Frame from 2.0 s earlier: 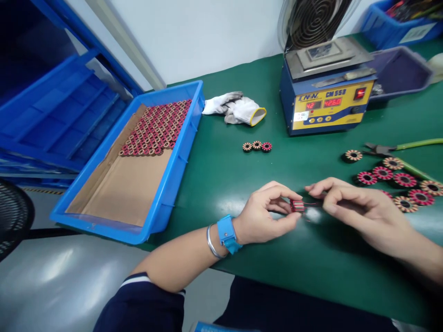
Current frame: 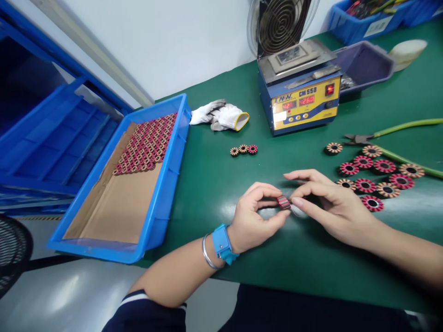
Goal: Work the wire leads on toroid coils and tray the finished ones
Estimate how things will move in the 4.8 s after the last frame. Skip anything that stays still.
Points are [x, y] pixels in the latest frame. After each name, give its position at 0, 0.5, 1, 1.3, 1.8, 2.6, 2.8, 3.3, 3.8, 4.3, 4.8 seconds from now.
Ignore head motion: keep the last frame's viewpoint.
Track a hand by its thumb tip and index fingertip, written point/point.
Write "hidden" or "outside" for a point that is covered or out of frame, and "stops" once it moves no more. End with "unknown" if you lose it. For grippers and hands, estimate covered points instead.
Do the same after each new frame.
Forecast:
red wire-wound toroid coil: [284, 203] [284, 204] [285, 206] [287, 207] [286, 206] [284, 206] [284, 207] [279, 211] [276, 214] [275, 215] [271, 214]
left hand: [292, 213]/[284, 199] [292, 215]/[286, 201] [292, 217]/[287, 203] [295, 220]/[288, 204] [292, 219]/[287, 203] [295, 218]/[284, 200] [295, 218]/[285, 203] [294, 227]/[294, 205] [303, 226]/[288, 218] [300, 224]/[287, 222] [300, 221]/[287, 222]
right hand: [295, 202]/[291, 202] [295, 199]/[300, 208] [294, 205]/[298, 214] [294, 206]/[299, 215] [301, 202]/[302, 206] [307, 208]/[293, 209] [306, 210]/[291, 210] [299, 219]/[297, 223] [302, 223]/[298, 227] [300, 220]/[297, 228] [301, 216]/[299, 224]

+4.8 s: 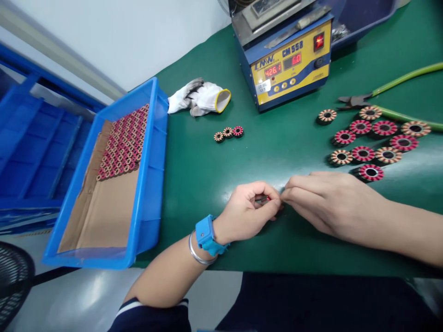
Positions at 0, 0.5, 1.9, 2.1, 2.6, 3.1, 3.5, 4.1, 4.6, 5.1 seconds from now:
red wire-wound toroid coil: [262, 200] [259, 198] [253, 193] [253, 194] [249, 192] [250, 192] [251, 194] [253, 197] stops
left hand: [291, 205]/[279, 207] [284, 201]/[275, 202] [278, 190]/[271, 195] [278, 192]/[271, 196] [278, 187]/[267, 192] [279, 189]/[268, 195] [281, 191]/[270, 197] [280, 207]/[279, 218] [282, 203]/[276, 208] [279, 203]/[275, 207]
right hand: [292, 198]/[292, 206] [282, 196]/[286, 205] [277, 190]/[280, 197] [279, 191]/[283, 199] [280, 189]/[269, 189] [279, 192]/[262, 190] [282, 192]/[275, 194] [279, 200]/[295, 215] [288, 206]/[278, 209] [288, 205]/[280, 201]

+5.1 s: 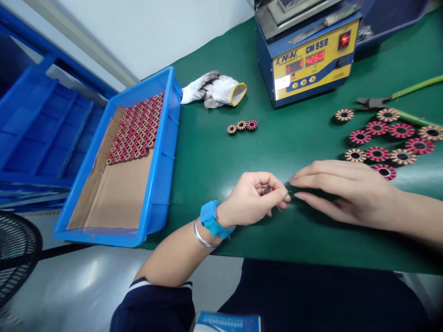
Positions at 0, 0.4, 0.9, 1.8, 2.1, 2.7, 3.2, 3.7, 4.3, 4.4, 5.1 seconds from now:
red wire-wound toroid coil: [266, 190] hidden hidden hidden hidden [267, 191] [269, 183] [271, 176] [274, 173] [275, 175] [278, 182]
left hand: [291, 193]/[286, 198] [291, 199]/[287, 208] [294, 193]/[285, 199] [293, 204]/[288, 209] [309, 194]/[285, 203] [308, 191]/[284, 199] [276, 174]/[272, 157] [289, 174]/[272, 157] [289, 178]/[264, 144] [289, 180]/[265, 144] [293, 192]/[281, 153]
right hand: [300, 196]/[292, 191] [290, 191]/[306, 205] [301, 199]/[291, 200] [289, 189]/[305, 207] [302, 198]/[298, 208] [295, 191]/[303, 204] [290, 188]/[285, 181] [311, 168]/[320, 182] [290, 191]/[297, 198] [299, 172]/[303, 187] [304, 183]/[308, 169]

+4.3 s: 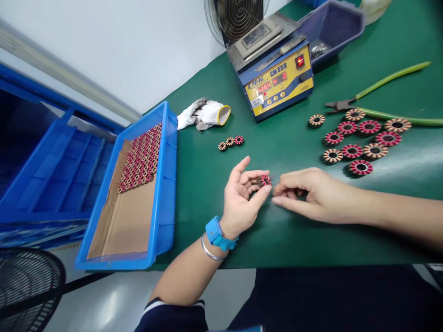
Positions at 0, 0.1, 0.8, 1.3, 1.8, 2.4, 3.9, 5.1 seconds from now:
red wire-wound toroid coil: [264, 182] [265, 183] [271, 189] [293, 175] [319, 157] stops
copper wire-wound toroid coil: [221, 146] [221, 146] [221, 146] [221, 146] [251, 170] [271, 188] [272, 188] [273, 194]
left hand: [273, 186]/[249, 157] [274, 188]/[250, 158] [283, 198]/[265, 163] [230, 157]/[212, 148] [258, 172]/[249, 165] [280, 201]/[277, 185] [280, 200]/[277, 184] [284, 205]/[276, 190]
right hand: [276, 197]/[286, 203] [279, 180]/[289, 193] [285, 189]/[286, 176] [287, 183]/[269, 164] [286, 196]/[268, 174] [280, 192]/[273, 192] [280, 192]/[281, 198] [285, 188]/[294, 192]

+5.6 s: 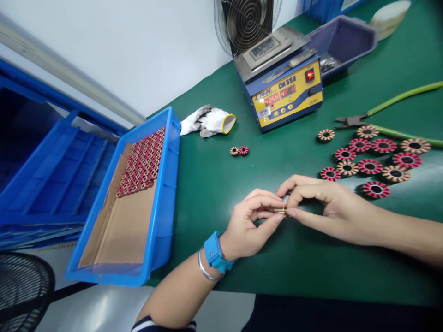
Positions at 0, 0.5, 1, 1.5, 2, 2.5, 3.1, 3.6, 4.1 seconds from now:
copper wire-wound toroid coil: [280, 210] [277, 204] [277, 202] [277, 205] [277, 206] [279, 206] [276, 203] stops
left hand: [285, 219]/[287, 208] [284, 215]/[277, 189] [285, 213]/[278, 196] [292, 220]/[277, 199] [292, 224]/[278, 202] [286, 217]/[284, 205] [286, 213]/[277, 197] stops
right hand: [286, 212]/[292, 219] [284, 206]/[284, 212] [284, 206]/[286, 211] [288, 206]/[283, 206] [289, 201]/[297, 209] [286, 207]/[294, 216] [282, 206]/[282, 209] [281, 206]/[282, 204] [279, 204]/[283, 208]

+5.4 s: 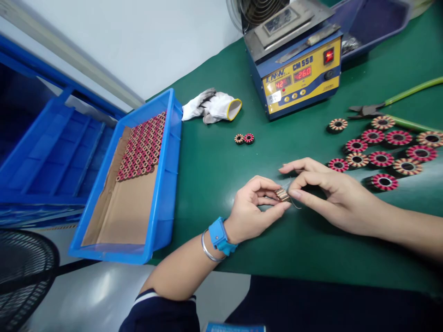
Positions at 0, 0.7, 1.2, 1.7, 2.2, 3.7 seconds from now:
copper wire-wound toroid coil: [282, 196] [281, 193] [282, 195] [279, 193] [279, 194] [272, 208]
left hand: [295, 207]/[279, 192] [286, 202]/[282, 194] [290, 208]/[284, 192] [290, 201]/[279, 187] [290, 203]/[279, 188] [289, 219]/[283, 216]
right hand: [291, 193]/[291, 201] [291, 191]/[289, 193] [292, 192]/[294, 200] [297, 198]/[295, 198] [303, 200]/[288, 199] [296, 210]/[297, 220]

